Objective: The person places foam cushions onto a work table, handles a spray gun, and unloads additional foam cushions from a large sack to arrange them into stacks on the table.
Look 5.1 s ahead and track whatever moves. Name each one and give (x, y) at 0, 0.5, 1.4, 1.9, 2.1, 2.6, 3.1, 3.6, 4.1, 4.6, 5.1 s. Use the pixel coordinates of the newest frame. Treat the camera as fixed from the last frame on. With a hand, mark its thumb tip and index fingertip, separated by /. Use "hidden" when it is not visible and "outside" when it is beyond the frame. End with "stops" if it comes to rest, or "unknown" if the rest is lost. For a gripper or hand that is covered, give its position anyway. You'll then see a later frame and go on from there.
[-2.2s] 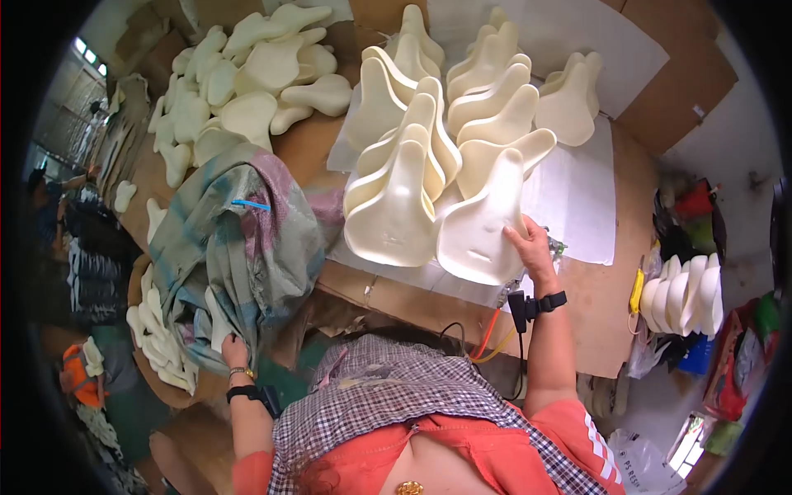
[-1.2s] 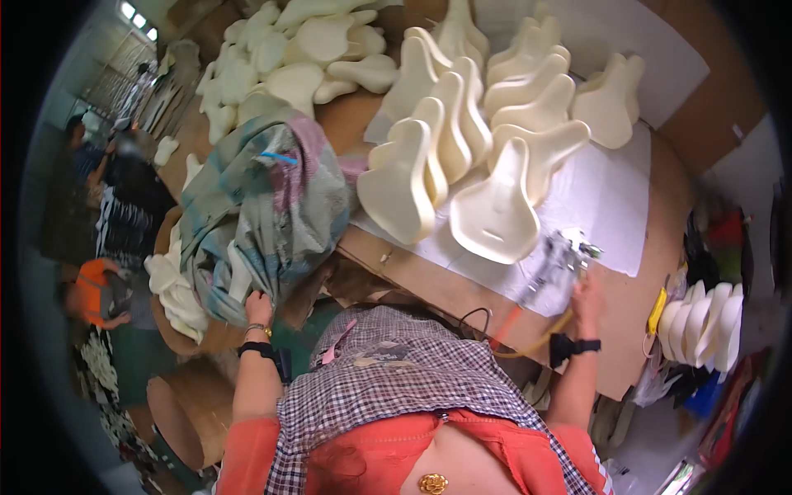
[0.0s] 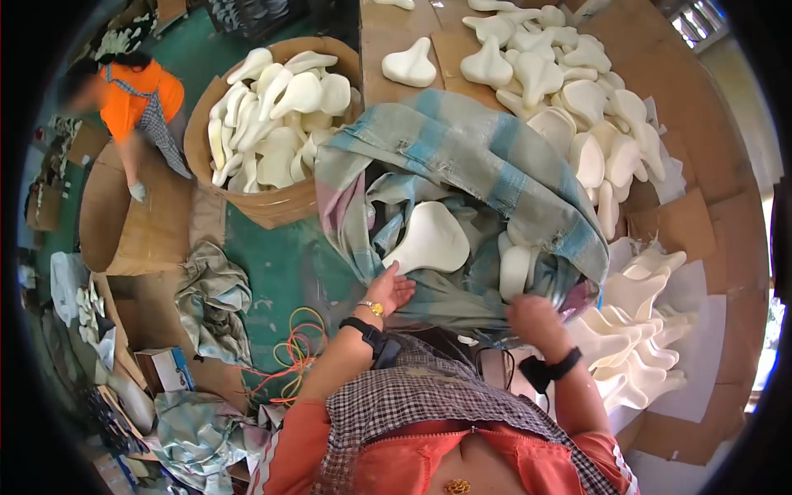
large striped woven sack: (460, 210) (456, 204) (468, 193) (469, 188) (463, 203) (471, 217) (462, 201) stops
cream foam saddle cushion: (429, 241) (437, 231) (412, 276) (336, 281) (333, 295) (333, 288) (407, 272) (424, 299) (422, 314) (421, 308) (422, 297)
cream foam saddle cushion: hidden hidden hidden hidden hidden (489, 259) (489, 259) (471, 228) (440, 298) (436, 302) (451, 305)
left hand: (402, 263)/(407, 281) (414, 245)/(420, 252) (370, 267)/(378, 252) (308, 308)/(310, 290) (308, 321)/(308, 307) (291, 312)/(295, 292) (356, 273)/(366, 269) (390, 282)/(398, 292) (406, 282)/(418, 276) (421, 292)/(420, 270) (422, 261)/(426, 261)
right hand: (511, 309)/(516, 308) (502, 252)/(502, 238) (549, 247)/(537, 212) (566, 233)/(563, 205) (556, 254)/(554, 230) (581, 265)/(575, 239) (512, 219)/(517, 197) (494, 235)/(495, 200) (475, 328)/(460, 319) (439, 290)/(440, 258) (461, 288)/(460, 264)

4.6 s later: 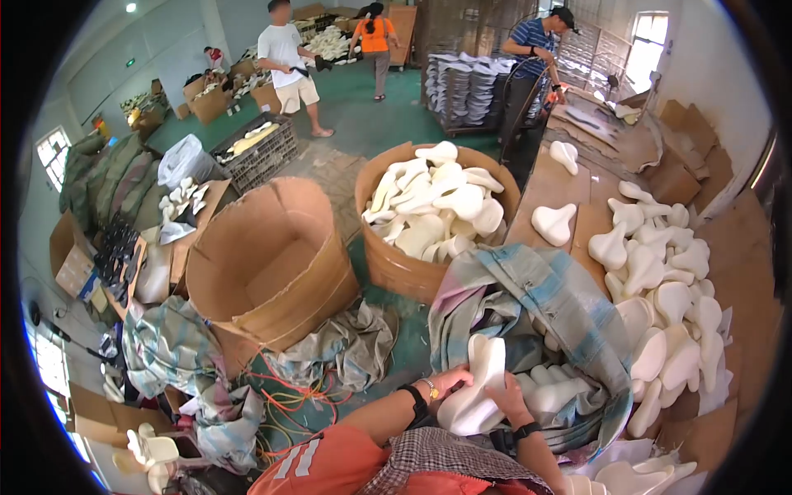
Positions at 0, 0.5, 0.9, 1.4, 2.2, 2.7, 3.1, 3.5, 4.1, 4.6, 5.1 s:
cream foam saddle cushion: (464, 390) (472, 382) (498, 380) (516, 397) outside outside outside outside outside stops
cream foam saddle cushion: (478, 394) (487, 400) (506, 383) (522, 409) outside outside outside outside outside outside outside
left hand: (473, 379)/(481, 367) (489, 356)/(490, 363) (511, 351)/(517, 344) (528, 370)/(541, 371) outside outside outside outside outside outside outside
right hand: (485, 386)/(500, 367) (502, 392)/(512, 377) (525, 392)/(536, 373) (530, 410)/(575, 378) outside outside outside outside outside unknown

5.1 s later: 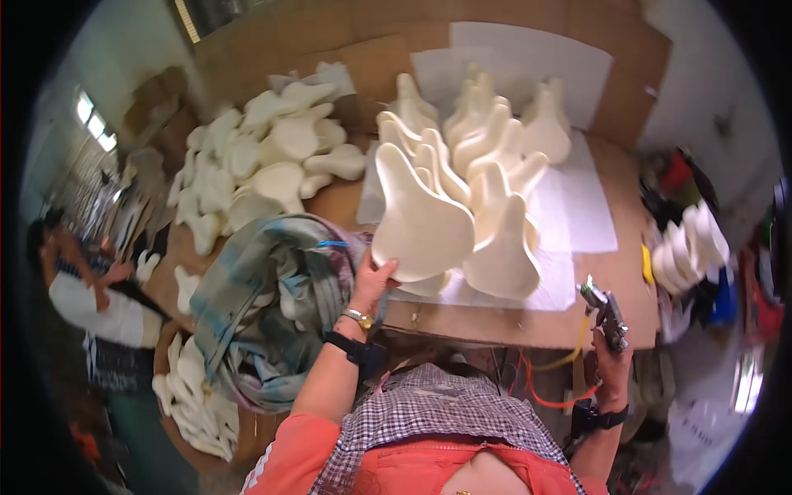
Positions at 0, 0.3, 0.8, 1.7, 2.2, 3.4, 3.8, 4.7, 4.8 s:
cream foam saddle cushion: (495, 204) (495, 204) (495, 204) (495, 204) (495, 204) (495, 204) (495, 204) (544, 199) (529, 197)
metal spray gun: (605, 314) (582, 386) (571, 384) (520, 393) (504, 413) (607, 371) (598, 360) (582, 348) (570, 342)
cream foam saddle cushion: (504, 256) (504, 256) (504, 256) (504, 256) (504, 256) (511, 250) (438, 239) (557, 217) (548, 212)
cream foam saddle cushion: (418, 226) (446, 245) (447, 250) (302, 210) (377, 211) (522, 279) (425, 248) (566, 251) (562, 251)
left hand: (396, 257)/(388, 240) (417, 268)/(407, 248) (420, 270)/(406, 245) (290, 244)/(279, 228) (349, 238)/(348, 216) (491, 282)/(495, 254) (404, 272)/(407, 254) (527, 258)/(527, 229) (522, 266)/(523, 232)
right hand: (596, 333)/(606, 312) (560, 398)/(593, 362) (546, 404)/(571, 357) (491, 409)/(520, 363) (483, 426)/(507, 390) (593, 384)/(608, 353) (588, 371)/(605, 337) (568, 356)/(579, 331) (557, 352)/(564, 326)

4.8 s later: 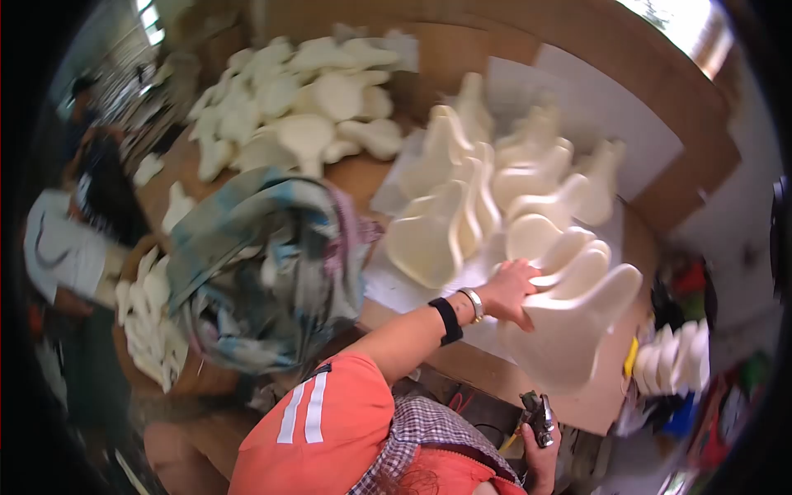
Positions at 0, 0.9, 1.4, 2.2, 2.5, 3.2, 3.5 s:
metal spray gun: (538, 418) (298, 405) (328, 404) (352, 336) (349, 334) hidden hidden
left hand: (525, 331)/(540, 295) (149, 324)/(152, 318) (184, 366)/(181, 362) (200, 417)/(179, 409) (184, 401)/(163, 396) (169, 399)/(153, 391) (158, 402)/(144, 393)
right hand: (523, 424)/(539, 401) (353, 385)/(348, 354) (371, 370)/(358, 349) (376, 309)/(378, 309) (374, 311)/(380, 311) (365, 319)/(378, 319) (367, 315)/(378, 318)

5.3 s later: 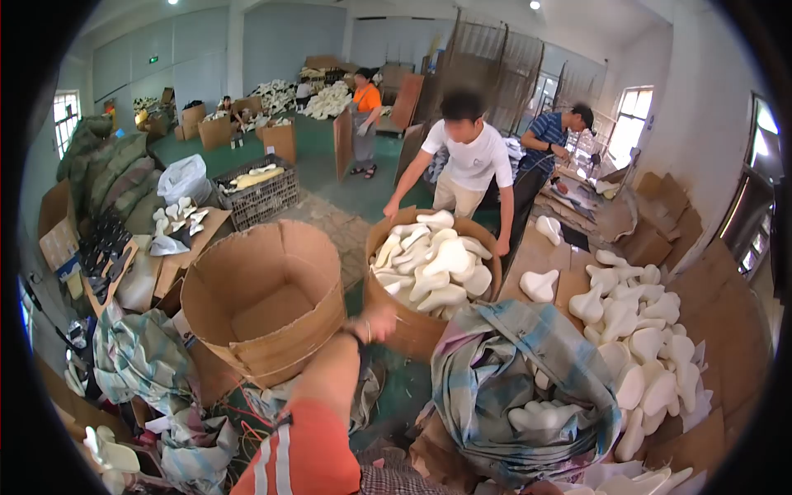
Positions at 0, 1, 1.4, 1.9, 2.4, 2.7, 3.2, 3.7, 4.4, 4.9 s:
large striped woven sack: (526, 390) (526, 390) (526, 390) (527, 400) (525, 389) (534, 376) (532, 382) (528, 368) (518, 394) (518, 394)
bunch of nested foam saddle cushions: hidden hidden hidden hidden hidden (549, 346) (538, 358) (537, 349) (532, 344) (546, 366)
cream foam saddle cushion: hidden hidden hidden hidden hidden (533, 332) (525, 344) (514, 346) (492, 362) (494, 376)
left hand: (393, 323)/(388, 324) (369, 404)/(368, 403) (513, 426)/(516, 419) (498, 421)/(497, 414) (524, 353)/(527, 332) (531, 307)/(522, 287) (530, 349)/(521, 338) (513, 305)/(507, 299) (495, 321)/(498, 326) (494, 328)/(499, 334)
right hand: (520, 487)/(517, 487) outside unknown

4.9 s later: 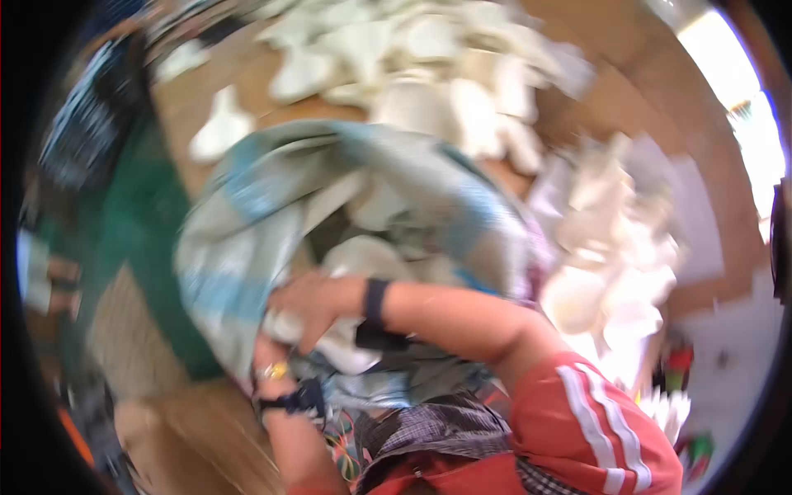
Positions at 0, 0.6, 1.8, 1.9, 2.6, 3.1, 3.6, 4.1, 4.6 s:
large striped woven sack: (359, 254) (359, 254) (359, 254) (359, 254) (359, 254) (359, 254) (359, 254) (401, 304) (533, 336)
bunch of nested foam saddle cushions: (359, 278) (379, 321) (661, 346) (661, 342) (660, 336) (651, 311) (663, 327) stops
cream foam saddle cushion: (328, 344) (287, 296) (375, 335) (365, 325) (351, 341) (351, 341) (325, 336) (368, 385) (607, 379)
left hand: (242, 310)/(255, 292) (230, 319)/(250, 305) (339, 348)/(323, 334) (333, 341)/(311, 337) (639, 310)/(641, 303) (639, 306)/(640, 294) (323, 358)/(305, 364) (345, 408)/(342, 393) (533, 388)/(531, 364)
right hand: (310, 346)/(274, 307) (304, 381)/(286, 362) (686, 315)/(691, 307) (682, 311)/(686, 303) (687, 314)/(690, 305) (681, 289)/(690, 289) (601, 381)/(600, 365) (531, 293)/(520, 267) (630, 373)/(641, 337)

